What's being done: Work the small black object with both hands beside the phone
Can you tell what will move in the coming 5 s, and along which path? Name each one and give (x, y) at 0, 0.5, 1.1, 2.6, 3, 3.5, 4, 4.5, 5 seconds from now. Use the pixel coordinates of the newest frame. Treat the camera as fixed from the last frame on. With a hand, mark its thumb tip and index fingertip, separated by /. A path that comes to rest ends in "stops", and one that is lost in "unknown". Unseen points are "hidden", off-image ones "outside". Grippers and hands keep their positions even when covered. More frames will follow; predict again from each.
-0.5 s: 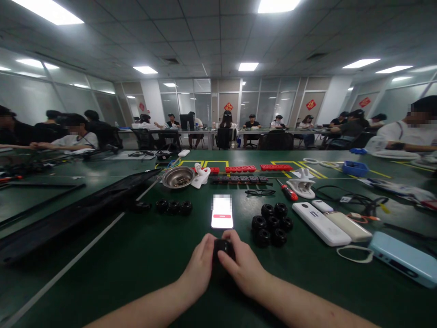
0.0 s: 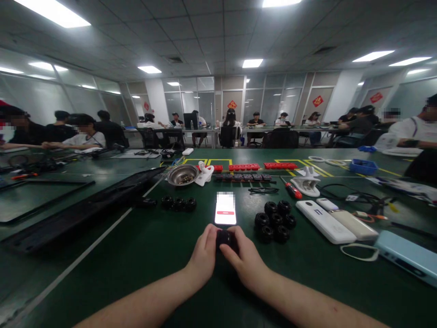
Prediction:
left hand: (215, 225)/(222, 236) (221, 230)/(225, 237) (217, 224)/(223, 241) (222, 230)/(224, 236) stops
right hand: (221, 246)/(223, 238) (222, 246)/(221, 236) (225, 258)/(220, 237) (226, 256)/(224, 229) (228, 253)/(223, 233) (226, 251)/(224, 233) (228, 253)/(224, 231) stops

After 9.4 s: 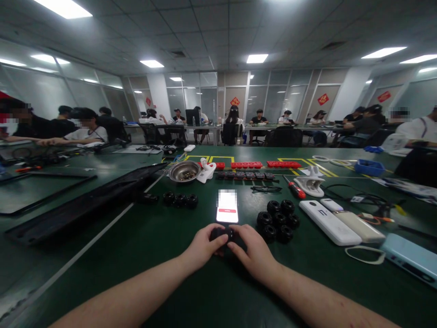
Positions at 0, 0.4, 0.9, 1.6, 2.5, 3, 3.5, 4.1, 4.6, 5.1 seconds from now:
right hand: (231, 243)/(228, 229) (231, 243)/(231, 231) (232, 243)/(229, 226) (232, 245)/(228, 227) (230, 242)/(229, 231) (233, 237)/(230, 237) (232, 237)/(232, 243) (229, 243)/(227, 232) (231, 240)/(230, 239) (230, 242)/(227, 234)

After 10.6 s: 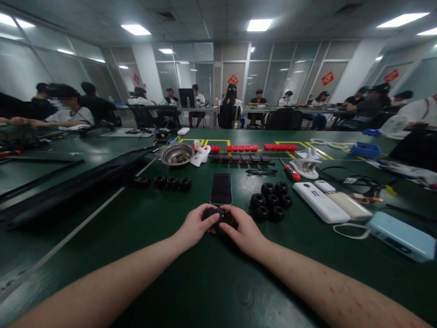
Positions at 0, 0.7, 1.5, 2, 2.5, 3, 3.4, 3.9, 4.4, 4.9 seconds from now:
small black toy wheel assembly: (216, 217) (215, 218) (216, 217) (216, 216) (215, 215) (203, 203) (202, 204) (209, 210) (213, 213) (212, 214)
left hand: (220, 214)/(218, 210) (218, 213)/(218, 210) (219, 214)/(219, 211) (220, 215)/(218, 210) (218, 212)/(217, 209) (203, 196)/(205, 197) (205, 200)/(206, 198) (213, 207)/(213, 204) (217, 212)/(218, 208) (217, 212)/(217, 209)
right hand: (222, 224)/(219, 209) (221, 225)/(220, 206) (222, 222)/(220, 209) (222, 223)/(219, 209) (228, 217)/(225, 202) (225, 184)/(223, 183) (226, 180)/(224, 189) (217, 205)/(215, 208) (219, 217)/(219, 212) (219, 217)/(219, 210)

